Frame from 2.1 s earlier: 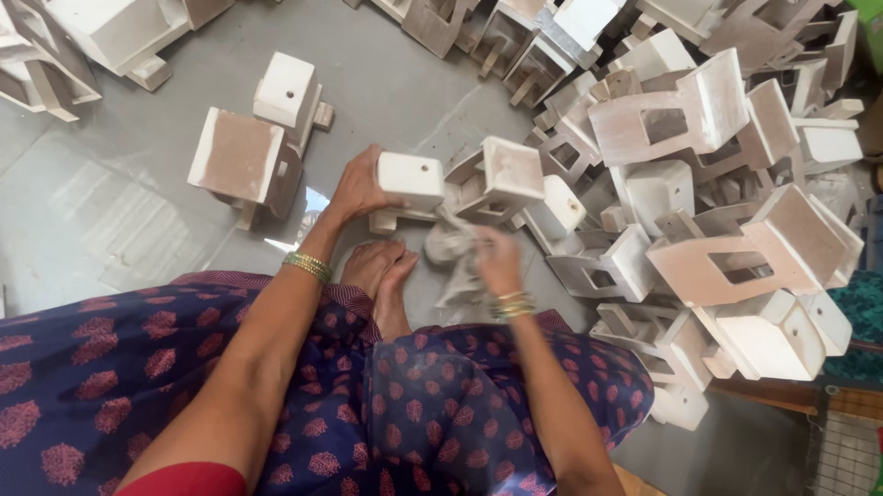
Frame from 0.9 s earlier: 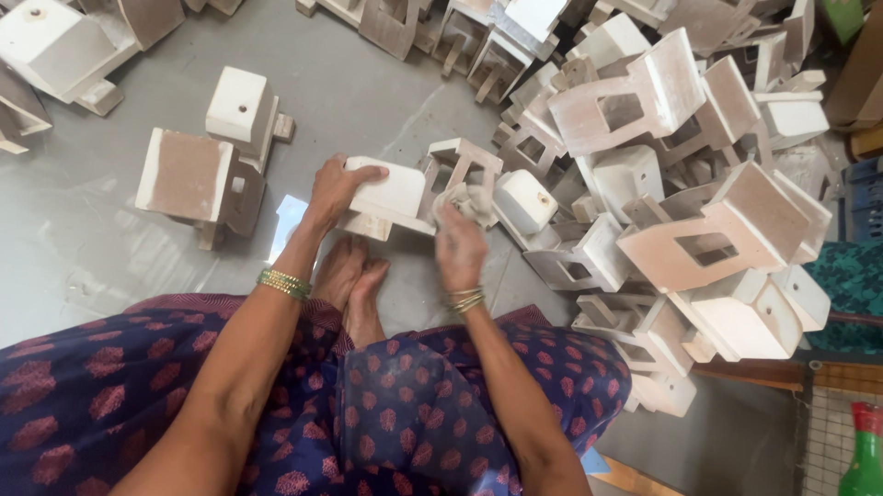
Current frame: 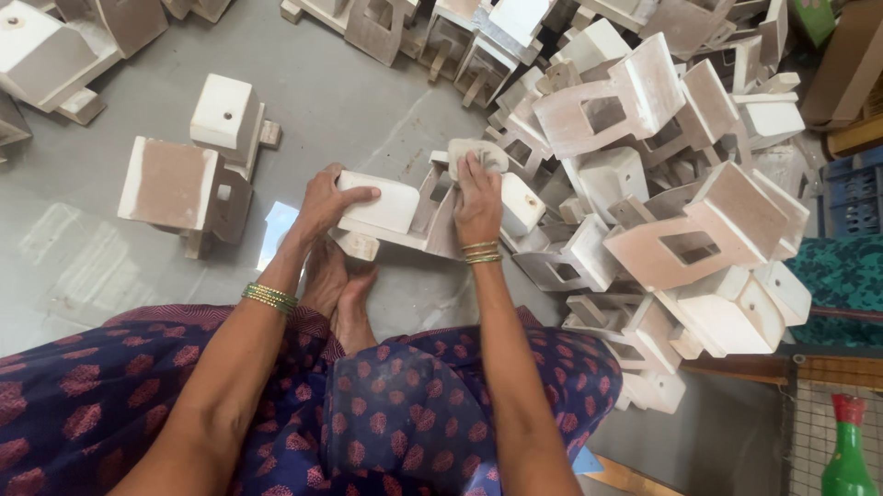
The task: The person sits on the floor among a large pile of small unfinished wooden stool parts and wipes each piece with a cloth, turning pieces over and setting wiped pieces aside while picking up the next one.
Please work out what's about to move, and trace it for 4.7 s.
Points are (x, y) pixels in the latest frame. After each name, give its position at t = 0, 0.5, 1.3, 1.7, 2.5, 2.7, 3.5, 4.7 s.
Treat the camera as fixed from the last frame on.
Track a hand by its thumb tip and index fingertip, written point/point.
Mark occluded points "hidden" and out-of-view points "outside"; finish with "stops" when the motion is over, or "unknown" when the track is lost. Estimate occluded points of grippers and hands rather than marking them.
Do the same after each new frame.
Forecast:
white and brown wooden toy vehicle body: (417, 212) (416, 210) (432, 203) (442, 207) (443, 204) (436, 200) (443, 196) (453, 206)
grey wiping cloth: (475, 158) (496, 188) (461, 274) (412, 225) (398, 229) (438, 235) (428, 197) (371, 190)
left hand: (374, 194)/(354, 188) (373, 192)/(350, 189) (392, 185)/(362, 183) (412, 189)/(374, 178) (410, 189)/(375, 177) (402, 181)/(369, 178) (402, 163)/(376, 177) (394, 196)/(387, 159)
right hand: (470, 189)/(469, 159) (483, 225)/(486, 202) (476, 251)/(484, 235) (427, 238)/(422, 223) (418, 237)/(409, 220) (440, 234)/(432, 217) (429, 204)/(436, 189) (408, 204)/(388, 177)

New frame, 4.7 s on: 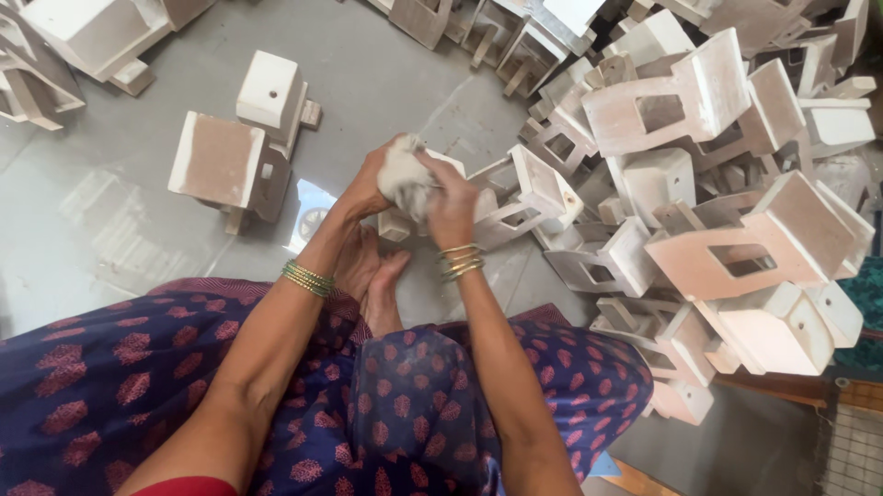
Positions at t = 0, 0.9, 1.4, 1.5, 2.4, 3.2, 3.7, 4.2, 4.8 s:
white and brown wooden toy vehicle body: (486, 197) (405, 129) (455, 134) (459, 132) (453, 143) stops
grey wiping cloth: (406, 176) (450, 212) (458, 215) (458, 200) (405, 186) (404, 223) (395, 194) (402, 188) (412, 181)
left hand: (428, 184)/(423, 145) (365, 167)/(333, 119) (429, 198)/(419, 172) (432, 188)/(426, 166) (401, 185)/(398, 167) (410, 220)/(409, 210) (409, 226)/(408, 218) (408, 222)/(406, 210) (411, 187)/(417, 177)
right hand: (441, 192)/(424, 164) (482, 201)/(474, 187) (490, 203)/(486, 187) (491, 195)/(489, 177) (439, 195)/(464, 165) (441, 187)/(455, 164) (442, 172)/(455, 151) (443, 175)/(457, 153) (444, 181)/(456, 160)

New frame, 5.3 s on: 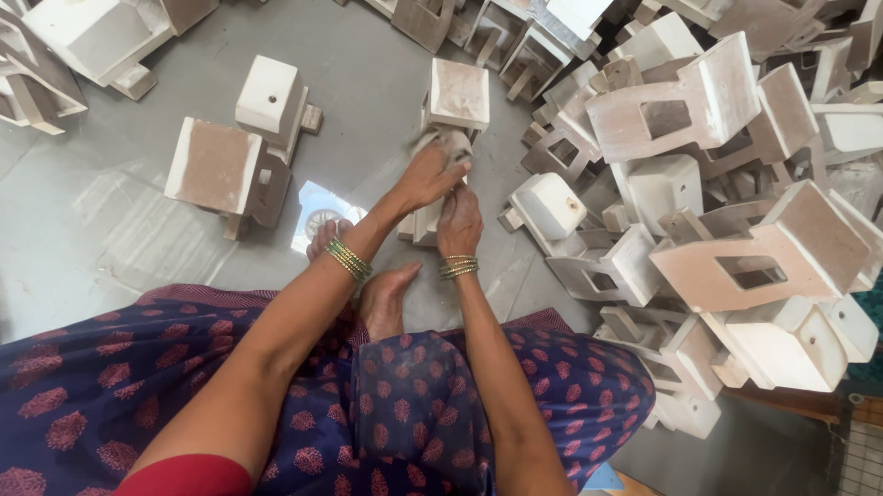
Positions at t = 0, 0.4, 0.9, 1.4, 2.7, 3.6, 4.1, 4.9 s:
grey wiping cloth: (444, 146) (438, 158) (421, 178) (424, 183) (421, 186) (450, 179) (457, 198) (454, 197)
left hand: (471, 166)/(460, 152) (446, 197)/(418, 163) (468, 231)/(421, 188) (463, 225)/(430, 202) (465, 230)/(432, 203) (458, 269)/(430, 195) (438, 253)/(436, 202) (434, 253)/(431, 206)
right hand: (450, 192)/(454, 177) (465, 164)/(460, 152) (429, 158)/(434, 161) (424, 164)/(437, 156) (425, 180)/(441, 178) (466, 175)/(463, 160) (459, 229)/(441, 198) (435, 211)/(440, 179)

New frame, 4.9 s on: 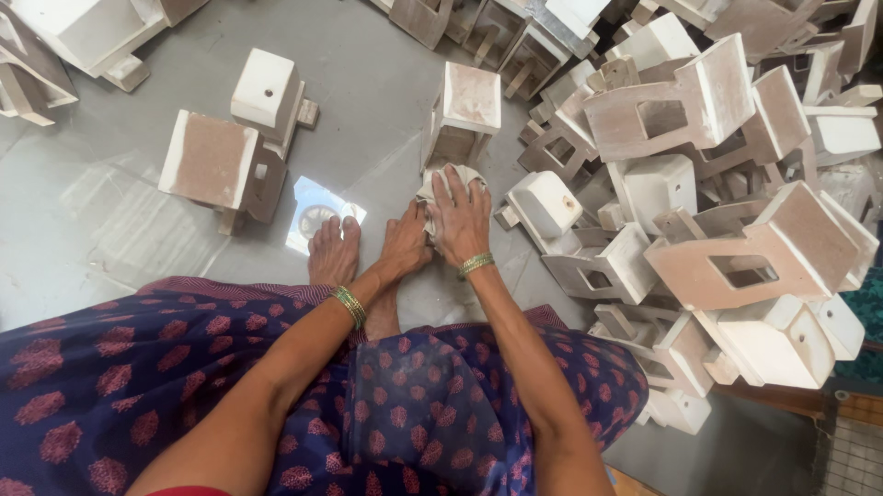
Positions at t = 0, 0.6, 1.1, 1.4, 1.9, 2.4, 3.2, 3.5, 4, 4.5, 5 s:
white and brown wooden toy vehicle body: (457, 147) (457, 149) (424, 164) (418, 163) (420, 164) (430, 170) (433, 159) (432, 160) (428, 185) (483, 265) (557, 296)
grey wiping cloth: (450, 194) (487, 233) (517, 180) (461, 127) (472, 130) (496, 199) (415, 219) (426, 217) (647, 341) (686, 427) (693, 437)
left hand: (429, 250)/(427, 202) (480, 218)/(424, 178) (381, 190)/(385, 144) (397, 192)/(387, 149) (392, 195)/(391, 151) (402, 192)/(392, 153) (408, 191)/(393, 152) (407, 191)/(390, 150) (399, 193)/(398, 145) (430, 245)/(460, 200) (508, 250)/(530, 224)
right hand: (432, 208)/(436, 175) (500, 233)/(495, 211) (537, 175)/(536, 158) (455, 143)/(463, 112) (472, 137)/(476, 110) (518, 187)/(536, 184) (416, 195)/(431, 195) (421, 202)/(421, 196) (654, 344)/(677, 329) (692, 435)/(691, 417) (696, 445)/(697, 433)

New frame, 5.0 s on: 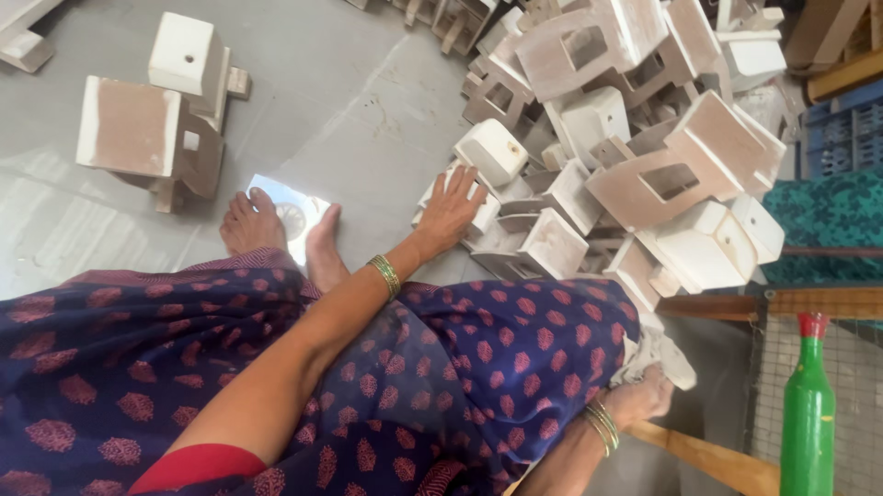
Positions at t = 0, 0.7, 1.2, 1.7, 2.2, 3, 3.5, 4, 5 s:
white and brown wooden toy vehicle body: (161, 112) (172, 114) (317, 133) (341, 139) (336, 137) (313, 126) stops
grey wiping cloth: (654, 358) (560, 220) (435, 139) (372, 127) (382, 158) (414, 107) (412, 144) (392, 158) (348, 110)
left hand: (467, 211)/(484, 181) (207, 108)/(145, 74) (351, 152)/(332, 81) (351, 128)/(316, 117) (335, 114)/(306, 94) (299, 99)/(281, 104) (308, 95)/(286, 107) (309, 96)/(288, 110) (318, 96)/(296, 108)
right hand: (657, 364)/(658, 354) (559, 226)/(567, 207) (436, 147)/(436, 132) (381, 151)/(361, 125) (401, 162)/(380, 140) (411, 111)/(406, 108) (401, 142)/(420, 128) (396, 155)/(399, 136) (346, 138)/(323, 123)

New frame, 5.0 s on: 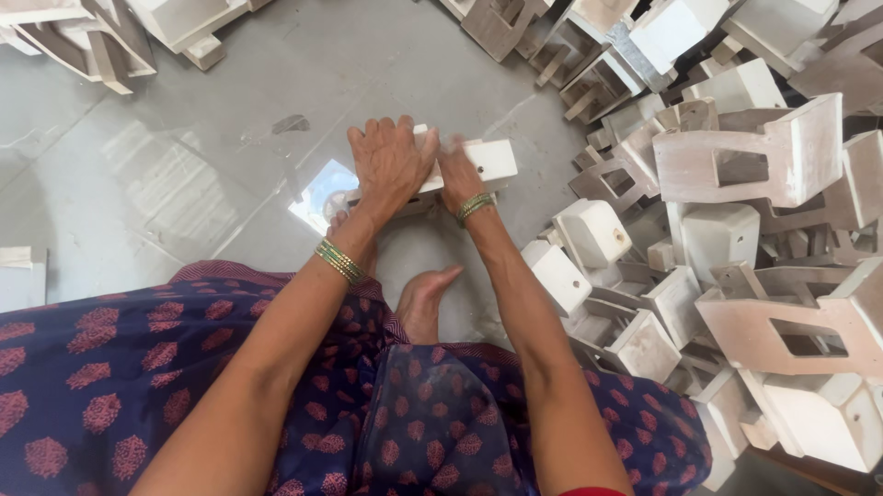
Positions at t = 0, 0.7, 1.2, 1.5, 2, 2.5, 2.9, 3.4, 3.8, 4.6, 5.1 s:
white and brown wooden toy vehicle body: (436, 171) (437, 176) (439, 176) (449, 183) (458, 219) (457, 221) (456, 219) (457, 220) (455, 218) (452, 203) (454, 201)
grey wiping cloth: (453, 146) (495, 150) (502, 154) (500, 166) (504, 191) (509, 197) hidden hidden hidden (499, 187) (513, 188)
left hand: (433, 134)/(409, 138) (435, 136)/(411, 138) (436, 136)/(413, 136) (443, 150)/(418, 152) (461, 174)/(432, 178) (460, 171)/(430, 177) (460, 172)/(430, 176) (461, 172)/(431, 178) (460, 170)/(429, 176) (456, 148)/(428, 159) (462, 156)/(431, 156)
right hand: (442, 172)/(425, 152) (482, 166)/(486, 140) (488, 173)/(489, 142) (499, 183)/(495, 153) (505, 192)/(502, 184) (505, 194)/(505, 192) (504, 195)/(506, 191) (508, 195)/(510, 192) (504, 197)/(509, 192) (494, 206)/(495, 178) (506, 210)/(501, 177)

